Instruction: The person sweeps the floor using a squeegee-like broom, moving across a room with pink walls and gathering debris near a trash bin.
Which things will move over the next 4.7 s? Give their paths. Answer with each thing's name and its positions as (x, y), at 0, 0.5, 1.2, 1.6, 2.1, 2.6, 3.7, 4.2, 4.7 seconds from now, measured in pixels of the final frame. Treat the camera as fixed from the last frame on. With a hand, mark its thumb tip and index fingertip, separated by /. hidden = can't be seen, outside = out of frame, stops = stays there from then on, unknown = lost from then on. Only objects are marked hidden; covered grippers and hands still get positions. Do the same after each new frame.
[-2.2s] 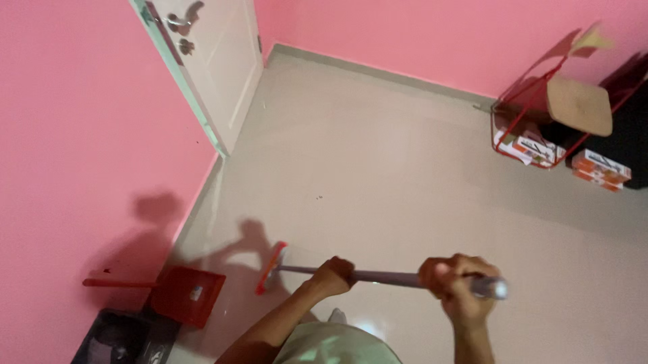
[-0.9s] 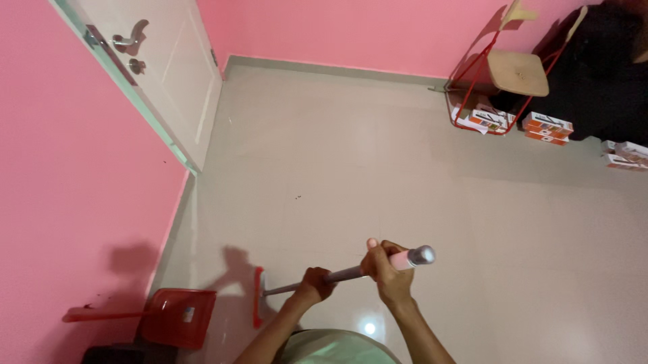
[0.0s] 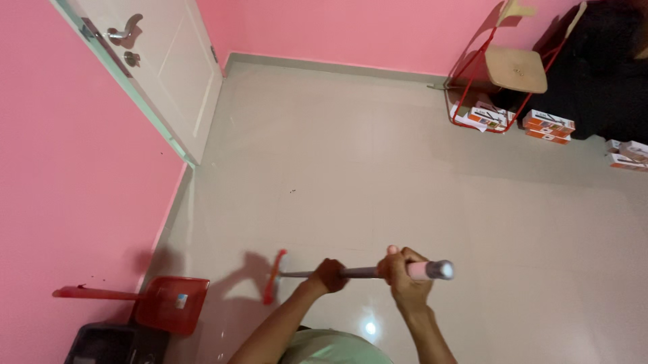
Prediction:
red-headed broom with grey handle: (354, 273) (353, 284) (395, 305) (338, 311) (356, 342) (313, 353) outside outside outside
left hand: (347, 277)/(339, 280) (339, 286)/(332, 289) (381, 305)/(373, 306) (331, 309)/(325, 311) (357, 335)/(348, 338) (314, 343)/(310, 345) (351, 341)/(347, 345) outside (371, 359)/(364, 360)
right hand: (392, 248)/(396, 273) (405, 262)/(411, 287) (446, 284)/(465, 321) (383, 296)/(388, 320) (388, 345)/outside (354, 347)/outside outside outside outside

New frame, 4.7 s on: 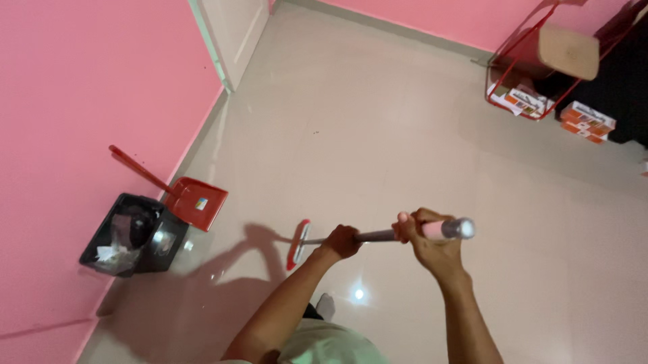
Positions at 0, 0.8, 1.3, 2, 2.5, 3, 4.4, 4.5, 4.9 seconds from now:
red-headed broom with grey handle: (369, 237) (275, 266) (265, 276) (268, 290) (225, 298) (284, 307) (216, 362) (218, 358) outside
left hand: (360, 241)/(354, 243) (277, 266)/(273, 266) (272, 276)/(269, 276) (289, 281)/(282, 284) (237, 293)/(237, 293) (293, 298)/(290, 298) (227, 338)/(224, 338) (231, 336)/(228, 336) (184, 346)/(184, 346)
right hand: (402, 211)/(413, 238) (301, 240)/(306, 256) (297, 250)/(302, 277) (266, 282)/(273, 315) (249, 285)/(255, 299) (298, 308)/(313, 340) outside outside outside

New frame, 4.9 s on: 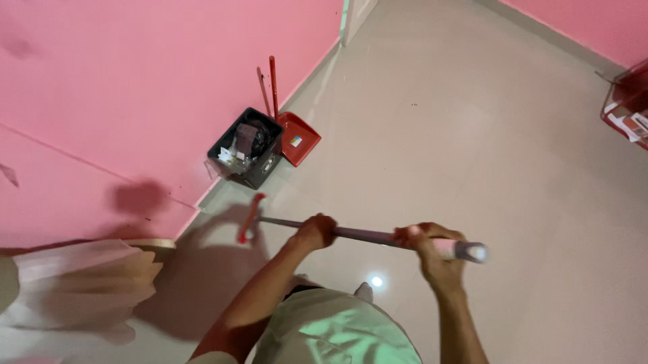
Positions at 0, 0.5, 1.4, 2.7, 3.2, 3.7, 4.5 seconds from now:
red-headed broom with grey handle: (347, 233) (341, 231) (408, 237) (323, 239) (345, 234) (355, 248) (347, 249)
left hand: (333, 232)/(329, 233) (334, 233)/(329, 232) (396, 238)/(390, 238) (323, 237)/(315, 245) (341, 234)/(337, 236) (349, 249)/(342, 249) (335, 246)/(330, 247)
right hand: (414, 226)/(406, 240) (382, 223)/(378, 238) (448, 223)/(451, 246) (376, 228)/(372, 239) (382, 219)/(382, 235) (395, 235)/(401, 253) (415, 242)/(412, 259)

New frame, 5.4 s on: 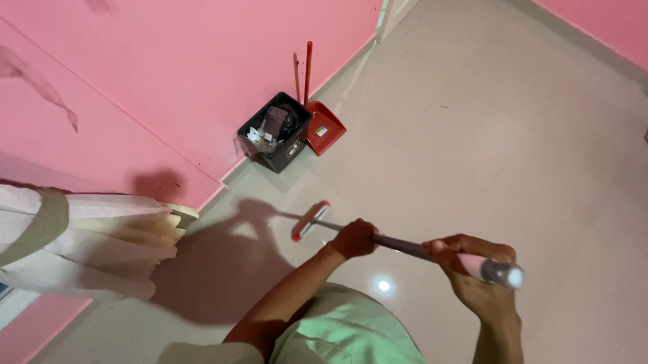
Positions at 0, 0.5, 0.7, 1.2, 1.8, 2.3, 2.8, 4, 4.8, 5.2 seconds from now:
red-headed broom with grey handle: (387, 242) (362, 244) (401, 244) (358, 251) (316, 250) (252, 244) (271, 260) (234, 269) (226, 282) (254, 274)
left hand: (378, 238)/(370, 242) (348, 239)/(342, 238) (387, 239)/(381, 240) (348, 243)/(347, 247) (322, 247)/(316, 249) (259, 239)/(258, 242) (290, 254)/(281, 256) (252, 253)/(251, 260) (241, 273)/(239, 280) (274, 260)/(269, 265)
right hand: (432, 239)/(431, 248) (413, 252)/(413, 261) (456, 245)/(459, 263) (431, 262)/(441, 283) (346, 237)/(361, 272) (283, 245)/(278, 264) (279, 265)/(293, 305) (259, 277)/(263, 294) (260, 265)/(270, 293) (271, 265)/(276, 296)

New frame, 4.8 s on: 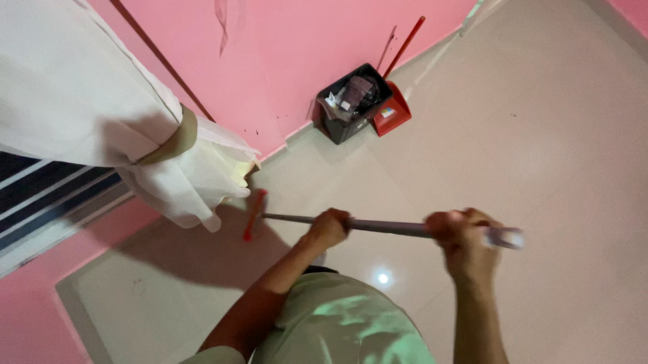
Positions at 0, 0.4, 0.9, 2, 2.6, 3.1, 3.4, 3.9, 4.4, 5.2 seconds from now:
red-headed broom with grey handle: (362, 225) (382, 225) (396, 231) (354, 250) (306, 246) (294, 237) (297, 256) (257, 249) (202, 257) (171, 282)
left hand: (351, 224)/(345, 229) (373, 219)/(367, 223) (380, 229)/(374, 229) (343, 244)/(337, 247) (309, 239)/(307, 243) (303, 226)/(301, 225) (310, 246)/(302, 247) (272, 237)/(269, 241) (217, 247)/(217, 248) (196, 265)/(194, 271)
right hand: (451, 212)/(460, 238) (466, 213)/(470, 241) (501, 224)/(505, 255) (430, 249)/(443, 285) (369, 246)/(370, 275) (324, 251)/(321, 268) (335, 265)/(337, 296) (277, 250)/(283, 269) (200, 248)/(217, 269) (149, 277)/(164, 301)

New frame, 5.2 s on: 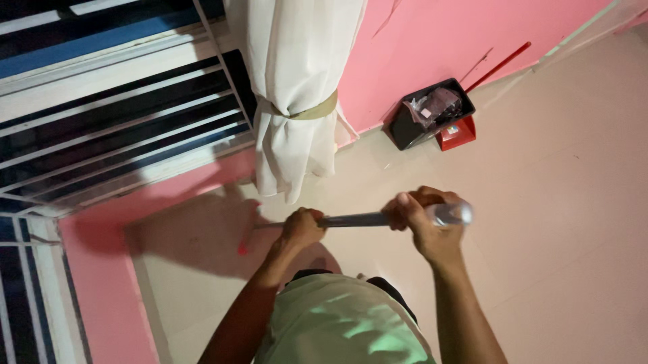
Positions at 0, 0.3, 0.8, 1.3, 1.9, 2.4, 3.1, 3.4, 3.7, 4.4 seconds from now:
red-headed broom with grey handle: (340, 221) (305, 221) (356, 232) (350, 236) (350, 251) (393, 276) (286, 272) (220, 267) (226, 261) (184, 265)
left hand: (326, 220)/(321, 225) (294, 217)/(292, 220) (341, 227)/(337, 230) (335, 226)/(333, 223) (332, 237)/(332, 231) (373, 256)/(372, 258) (294, 257)/(292, 259) (226, 251)/(230, 253) (235, 243)/(238, 246) (197, 251)/(203, 249)
right hand: (402, 195)/(403, 220) (351, 205)/(359, 224) (420, 216)/(428, 244) (410, 238)/(407, 255) (417, 268)/(416, 285) (490, 304)/(494, 336) (324, 280)/(349, 307) (237, 274)/(251, 291) (227, 268)/(240, 288) (167, 284)/(184, 297)

